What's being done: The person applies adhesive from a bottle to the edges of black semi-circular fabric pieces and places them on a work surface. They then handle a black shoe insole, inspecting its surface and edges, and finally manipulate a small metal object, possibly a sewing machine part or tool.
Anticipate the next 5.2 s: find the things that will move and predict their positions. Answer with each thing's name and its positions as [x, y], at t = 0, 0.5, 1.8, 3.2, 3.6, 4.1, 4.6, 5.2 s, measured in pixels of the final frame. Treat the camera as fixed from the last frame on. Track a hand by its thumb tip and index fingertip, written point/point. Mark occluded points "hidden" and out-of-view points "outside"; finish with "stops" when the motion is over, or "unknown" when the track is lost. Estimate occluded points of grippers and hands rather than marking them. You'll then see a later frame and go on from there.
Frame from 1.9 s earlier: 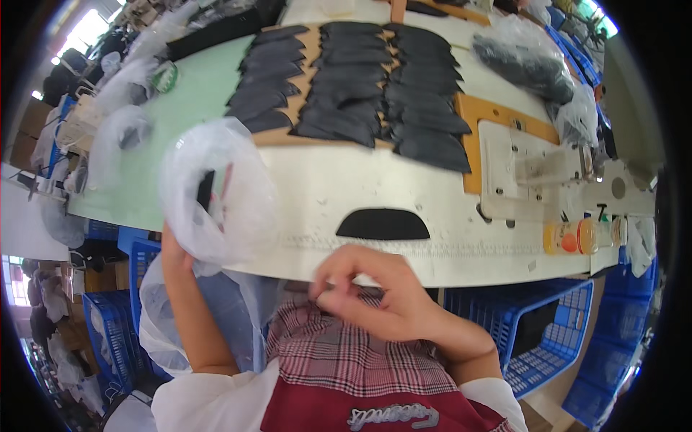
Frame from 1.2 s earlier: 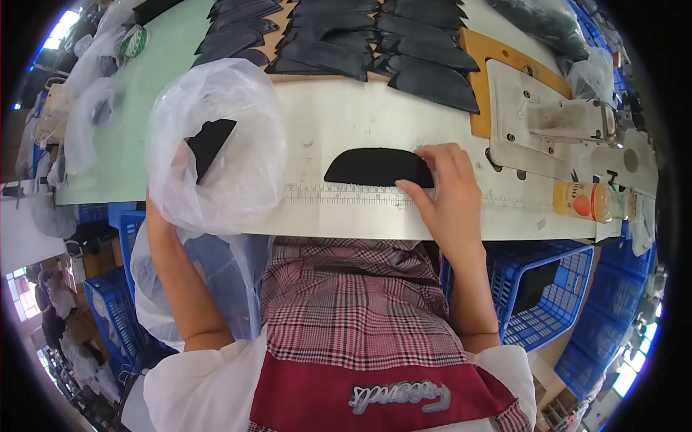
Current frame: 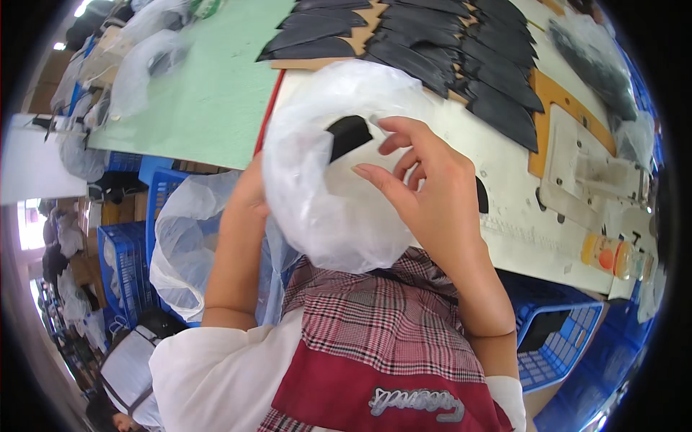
translucent white plastic bag of black pieces: [341, 167] [291, 153] [310, 147] [175, 75] [188, 92] stops
bottle of yellow adhesive: [611, 256] [611, 256] [611, 256] [611, 256] [609, 245] [605, 249] [567, 296] [575, 300]
white bottle cap: [641, 265] [641, 265] [641, 265] [641, 265] [643, 247] [637, 246] [609, 311] [631, 322]
black semicircular fabric piece: [481, 195] [435, 178] [292, 194] hidden hidden hidden hidden hidden
left hand: [300, 144]/[307, 122] [261, 128]/[258, 110] [278, 145]/[285, 130] [140, 107]/[147, 102] [255, 59]/[255, 33] [622, 277]/[638, 271] [598, 324]/[626, 303] [602, 325]/[635, 294]
right hand: [375, 170]/[390, 133] [457, 192]/[471, 172] [332, 163]/[326, 151] [594, 274]/[605, 286] [588, 246]/[606, 255] [584, 251]/[605, 254] [548, 279]/[579, 269] [554, 285]/[585, 284]

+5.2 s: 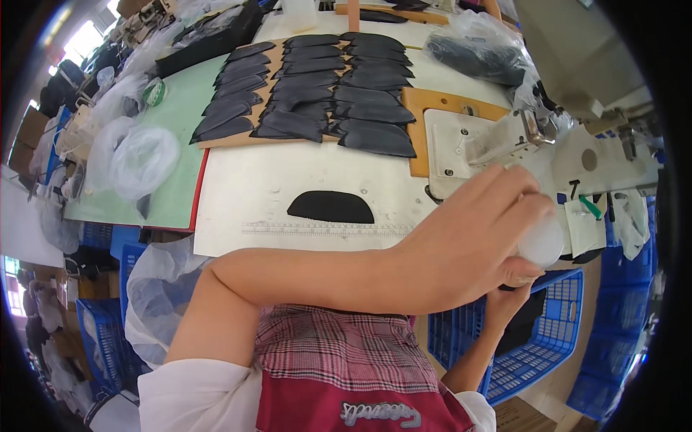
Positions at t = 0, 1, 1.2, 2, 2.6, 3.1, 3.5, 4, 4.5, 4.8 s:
bottle of yellow adhesive: [517, 272] [487, 262] [478, 257] [426, 193] [388, 197] [452, 164] [346, 172] [342, 187] [461, 179] [334, 156]
white bottle cap: [541, 241] hidden hidden hidden [482, 212] stops
left hand: [517, 267]/[537, 216] [482, 290]/[502, 244] [490, 270]/[490, 228] [429, 225]/[407, 168] [350, 220]/[348, 179] [295, 212]/[289, 211] stops
right hand: [489, 267]/[525, 253] [470, 309]/[478, 257] [541, 301]/[512, 244] [480, 195]/[445, 169] [423, 170]/[376, 173] [450, 164]/[463, 132] [318, 205]/[335, 155] [311, 225]/[311, 193] [424, 193]/[453, 147] [312, 193]/[326, 148]

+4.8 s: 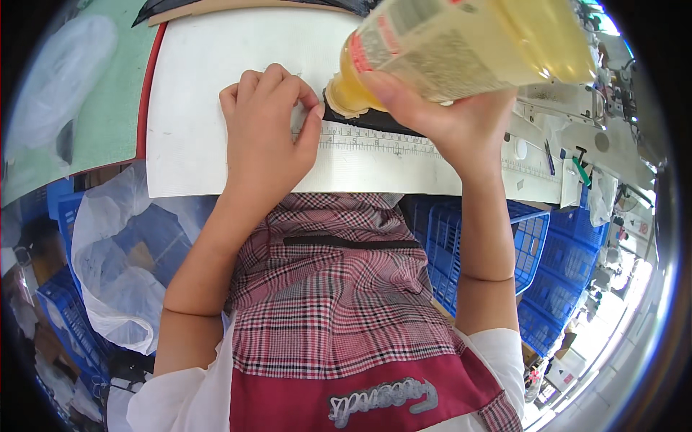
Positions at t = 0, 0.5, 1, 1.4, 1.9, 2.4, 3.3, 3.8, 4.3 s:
bottle of yellow adhesive: [449, 49] [554, 144] [501, 155] [500, 156] [498, 163] [490, 146] [495, 157] [497, 149] [484, 72]
black semicircular fabric piece: [376, 119] [376, 119] [376, 119] [376, 112] [353, 77] hidden outside hidden hidden
left hand: [311, 113]/[306, 108] [309, 112]/[306, 105] [321, 126]/[320, 94] [312, 110]/[306, 105] [278, 45]/[295, 59] unknown
right hand: [392, 88]/[427, 30] [537, 151]/[554, 118] [540, 172]/[515, 124] [539, 171]/[508, 123] [536, 175]/[489, 127] [517, 165]/[475, 111] [527, 166]/[495, 123] [533, 163]/[492, 120] [459, 79]/[470, 45]

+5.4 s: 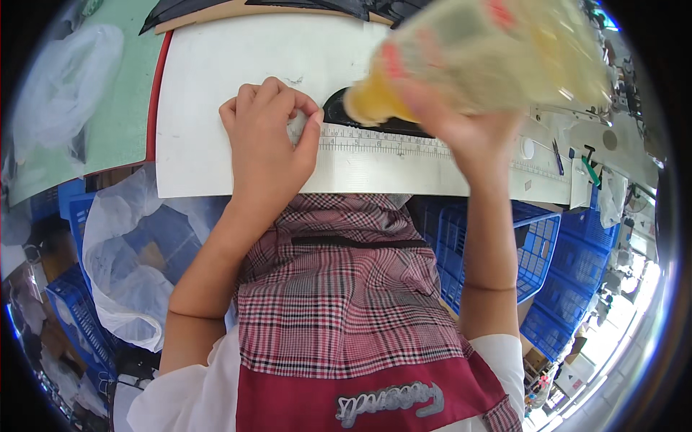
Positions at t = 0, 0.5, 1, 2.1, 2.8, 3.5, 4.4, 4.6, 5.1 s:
bottle of yellow adhesive: [470, 63] [545, 134] [508, 162] [504, 161] [497, 130] [498, 135] [454, 58] [420, 55] [538, 124]
black semicircular fabric piece: [376, 117] [376, 117] [376, 117] [363, 111] outside outside hidden hidden hidden
left hand: [311, 121]/[308, 118] [313, 121]/[311, 115] [326, 126]/[317, 96] [308, 101]/[299, 110] unknown
right hand: [407, 94]/[442, 40] [544, 137]/[548, 105] [546, 174]/[521, 127] [543, 169]/[512, 124] [538, 145]/[500, 97] [531, 141]/[490, 103] [371, 104]/[406, 39] [336, 121]/[366, 54] [495, 128]/[525, 100]

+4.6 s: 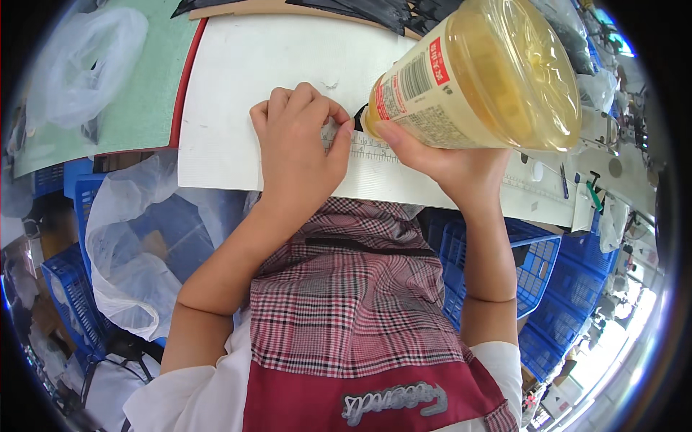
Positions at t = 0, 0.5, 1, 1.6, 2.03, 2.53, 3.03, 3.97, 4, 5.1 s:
bottle of yellow adhesive: [465, 84] [551, 152] [483, 78] [540, 168] [512, 167] [510, 169] [501, 166] [495, 132] [496, 133] [495, 100]
left hand: [342, 130]/[337, 123] [337, 127]/[331, 125] [340, 129]/[334, 127] [341, 127]/[341, 106] [343, 134]/[341, 107] [345, 136]/[346, 115] [322, 117]/[311, 114] unknown
right hand: [386, 131]/[419, 75] [514, 152]/[542, 129] [411, 110]/[451, 55] [573, 180]/[551, 135] [552, 180]/[526, 135] [551, 181]/[519, 133] [545, 183]/[511, 129] [528, 142]/[485, 102] [529, 144]/[487, 104] [476, 106]/[485, 74]

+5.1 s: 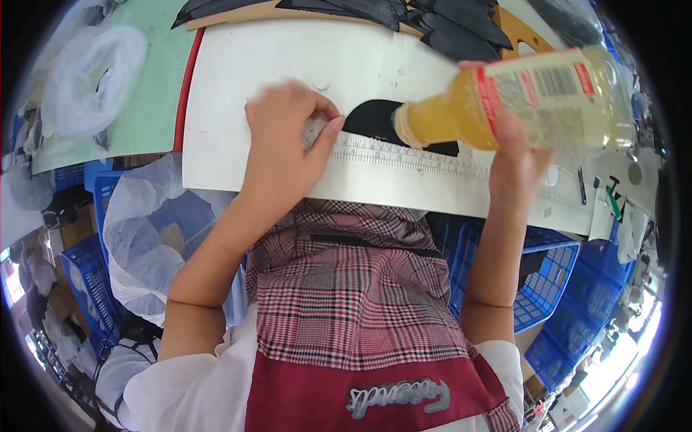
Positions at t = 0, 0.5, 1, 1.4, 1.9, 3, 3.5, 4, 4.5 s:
bottle of yellow adhesive: [514, 105] [465, 92] [567, 154] [466, 72] [554, 136] [518, 168] [511, 170] [506, 167] [505, 164]
black semicircular fabric piece: [386, 123] [386, 123] [386, 123] [386, 123] [386, 123] [386, 123] [391, 127] [382, 122] [406, 114]
left hand: [333, 125]/[325, 118] [343, 128]/[341, 123] [337, 128]/[334, 126] [340, 130]/[336, 125] [339, 129]/[334, 124] [339, 138]/[337, 110] [332, 123]/[329, 113] [315, 120]/[309, 117] [370, 90]/[369, 100]
right hand: [493, 112]/[504, 75] [385, 134]/[412, 75] [528, 154]/[560, 131] [403, 114]/[440, 54] [513, 143]/[548, 115] [560, 177]/[526, 127] [557, 179]/[523, 127] [553, 174]/[516, 126] [551, 172]/[505, 122]

